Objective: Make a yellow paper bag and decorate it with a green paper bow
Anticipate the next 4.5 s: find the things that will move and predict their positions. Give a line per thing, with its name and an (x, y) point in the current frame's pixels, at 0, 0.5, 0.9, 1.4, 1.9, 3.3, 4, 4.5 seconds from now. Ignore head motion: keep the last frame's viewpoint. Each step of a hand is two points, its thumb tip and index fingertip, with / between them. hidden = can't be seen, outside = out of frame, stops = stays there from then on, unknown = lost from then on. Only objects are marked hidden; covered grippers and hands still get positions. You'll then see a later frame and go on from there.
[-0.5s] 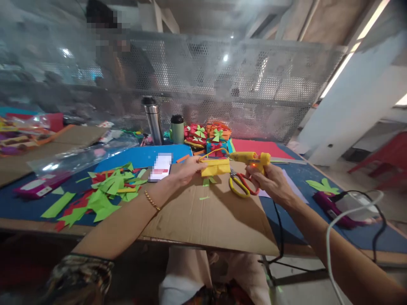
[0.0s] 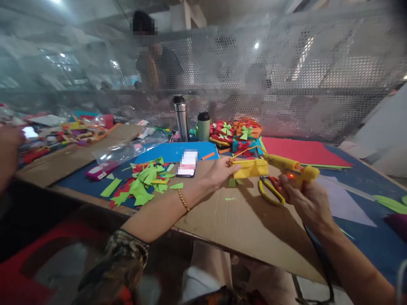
yellow hot glue gun: (291, 170) (287, 170) (281, 172) (275, 175) (276, 174) (276, 175) (276, 175) (278, 173)
right hand: (281, 174)/(281, 187) (279, 177)/(281, 192) (275, 178)/(280, 192) (269, 181)/(275, 193) (271, 179)/(280, 196) (270, 179)/(278, 194) (269, 179)/(280, 196) (272, 177)/(269, 183)

